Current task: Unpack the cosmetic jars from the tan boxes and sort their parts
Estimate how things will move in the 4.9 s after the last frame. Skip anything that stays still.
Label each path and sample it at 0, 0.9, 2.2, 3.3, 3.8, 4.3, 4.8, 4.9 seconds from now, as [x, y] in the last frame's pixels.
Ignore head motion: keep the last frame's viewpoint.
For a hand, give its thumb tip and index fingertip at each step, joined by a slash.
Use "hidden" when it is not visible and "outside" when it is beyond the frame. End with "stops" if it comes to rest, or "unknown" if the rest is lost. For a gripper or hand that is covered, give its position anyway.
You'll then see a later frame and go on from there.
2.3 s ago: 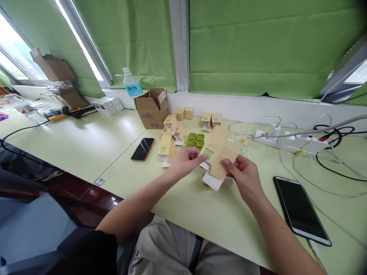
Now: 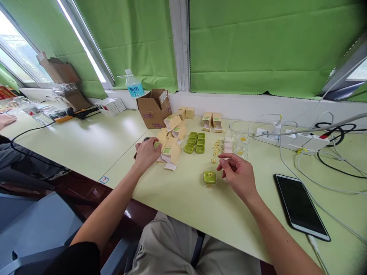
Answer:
green square jar lid: [209, 177] [219, 162] [205, 154] [205, 158] [207, 158] [209, 160] stops
clear plastic jar: [209, 185] [218, 169] [261, 151] [257, 154] stops
left hand: [159, 145]/[158, 142] [220, 165]/[227, 157] [205, 147]/[201, 151] [205, 154]/[200, 157] [207, 149]/[208, 149] [212, 161]/[216, 152] [204, 157]/[211, 158] [203, 156]/[210, 157]
right hand: [217, 157]/[217, 158] [213, 169]/[215, 160] [260, 155]/[262, 144] [212, 166]/[201, 161] [212, 164]/[204, 158] [213, 164]/[209, 154] stops

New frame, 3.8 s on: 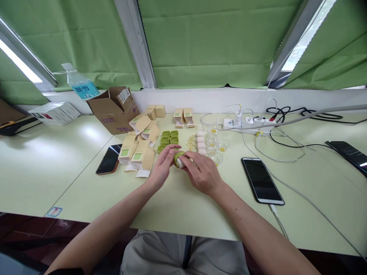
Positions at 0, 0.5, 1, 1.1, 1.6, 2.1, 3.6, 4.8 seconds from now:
green square jar lid: [178, 159] [180, 161] [181, 161] [181, 161] [182, 161] [176, 149] [183, 155] [186, 162]
white cylindrical roller: [181, 163] [184, 159] [181, 161] [181, 161] [187, 155] [205, 149] [190, 167] [190, 167]
left hand: [177, 150]/[180, 148] [184, 160]/[188, 150] [177, 157]/[184, 156] [176, 156]/[184, 156] [181, 152]/[186, 153] [183, 154]/[176, 142] [189, 163]/[185, 149] [189, 170]/[190, 154]
right hand: [185, 164]/[176, 159] [186, 164]/[180, 154] [186, 164]/[179, 154] [185, 164]/[179, 155] [188, 159]/[184, 151] [203, 153]/[205, 146] [194, 156]/[188, 156] [193, 159]/[188, 158]

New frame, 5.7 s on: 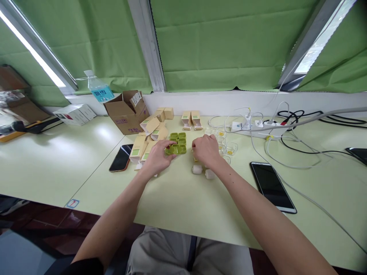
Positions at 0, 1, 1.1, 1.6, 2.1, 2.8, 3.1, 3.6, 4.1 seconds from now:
green square jar lid: [171, 150] [182, 159] stops
tan cardboard product box: [169, 113] [169, 113] [169, 113] [169, 113] [170, 113] [172, 111] [181, 113] [191, 142] [188, 151]
left hand: [175, 154]/[177, 145] [179, 163]/[183, 154] [179, 163]/[184, 154] [171, 120]/[170, 111] [174, 118]/[168, 110] [174, 115]/[170, 106] [182, 116]/[175, 109] [195, 144]/[188, 137] [185, 152]/[187, 137]
right hand: [200, 150]/[196, 151] [195, 178]/[191, 180] [194, 182]/[189, 183] [180, 193]/[188, 199] [179, 194]/[189, 198] [183, 189]/[191, 195] [195, 171]/[192, 165] [193, 149]/[194, 132] [195, 155]/[188, 142]

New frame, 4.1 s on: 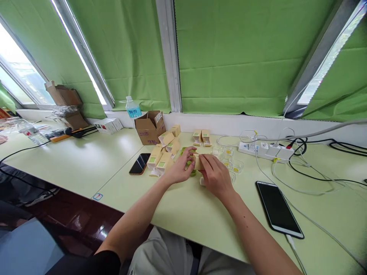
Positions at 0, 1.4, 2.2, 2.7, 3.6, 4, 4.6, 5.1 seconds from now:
tan cardboard product box: [197, 161] [201, 165] [211, 156] [209, 156] [210, 154] [207, 155] [207, 154] [205, 158]
green square jar lid: hidden hidden [181, 165] [186, 185] stops
clear plastic jar: hidden hidden [182, 171] [186, 191] stops
left hand: [195, 163]/[197, 150] [195, 161]/[199, 163] [182, 163]/[177, 164] [185, 182]/[188, 181] [204, 166]/[205, 150] [202, 167]/[203, 150] [202, 169]/[201, 152] [200, 173]/[200, 153]
right hand: [203, 166]/[198, 154] [202, 170]/[202, 154] [212, 162]/[218, 148] [208, 163]/[215, 153] [211, 160]/[211, 152] [209, 161]/[208, 152] [206, 164]/[210, 151] [201, 167]/[205, 158]

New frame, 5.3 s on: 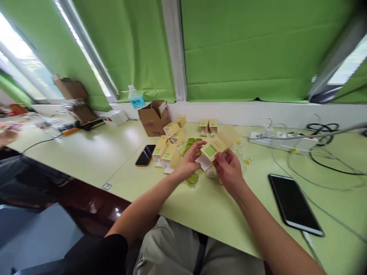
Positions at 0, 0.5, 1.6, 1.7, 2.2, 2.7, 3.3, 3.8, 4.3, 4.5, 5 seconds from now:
tan cardboard product box: [217, 146] [217, 147] [219, 152] [219, 152] hidden hidden [194, 126] stops
green square jar lid: [192, 179] [192, 179] [192, 179] [192, 179] [192, 179] [192, 179] [192, 179] [193, 165] [206, 158] [203, 157] [190, 147]
clear plastic jar: [192, 185] [192, 185] [192, 185] [192, 185] [192, 185] [192, 185] [192, 185] [196, 170] [208, 154] [206, 154] [226, 151]
left hand: [207, 166]/[208, 144] [211, 156]/[206, 146] [209, 153]/[203, 158] [208, 151]/[202, 156] unknown
right hand: [215, 154]/[217, 148] [220, 149]/[217, 147] [217, 151]/[218, 149] [217, 150]/[218, 149] [216, 150]/[215, 152] [212, 154]/[210, 156] [220, 153]/[217, 155] [207, 164]/[206, 156] [202, 163]/[206, 146] [200, 163]/[203, 148] [217, 156]/[222, 142]

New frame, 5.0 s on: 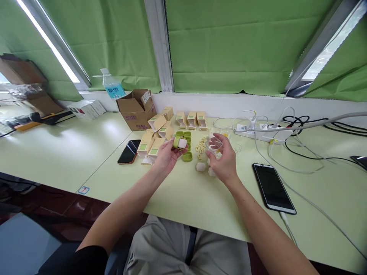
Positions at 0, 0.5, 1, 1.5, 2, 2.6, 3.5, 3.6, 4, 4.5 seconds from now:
green square jar lid: [177, 142] [174, 140] [181, 148] [191, 153] [190, 148] [188, 142] [188, 143] [189, 143] [190, 144] [196, 155]
clear plastic jar: [214, 145] [185, 170] [188, 173] stops
white cylindrical roller: [182, 144] [179, 141] [186, 149] [195, 153] [196, 152] [211, 143] [200, 177] stops
left hand: [174, 135]/[179, 139] [171, 134]/[175, 138] [183, 140]/[184, 148] [191, 147]/[195, 138] [192, 148]/[196, 150] [193, 146]/[191, 137] [193, 149]/[190, 137] [193, 149]/[190, 137] [195, 151]/[193, 139] [201, 165]/[202, 148]
right hand: [205, 150]/[211, 136] [179, 179]/[186, 162] [202, 153]/[198, 146] [198, 157]/[192, 148] [197, 156]/[193, 147] [209, 146]/[209, 140] [201, 181]/[200, 173] [202, 182]/[200, 172] [204, 167]/[203, 164] [201, 153]/[199, 158]

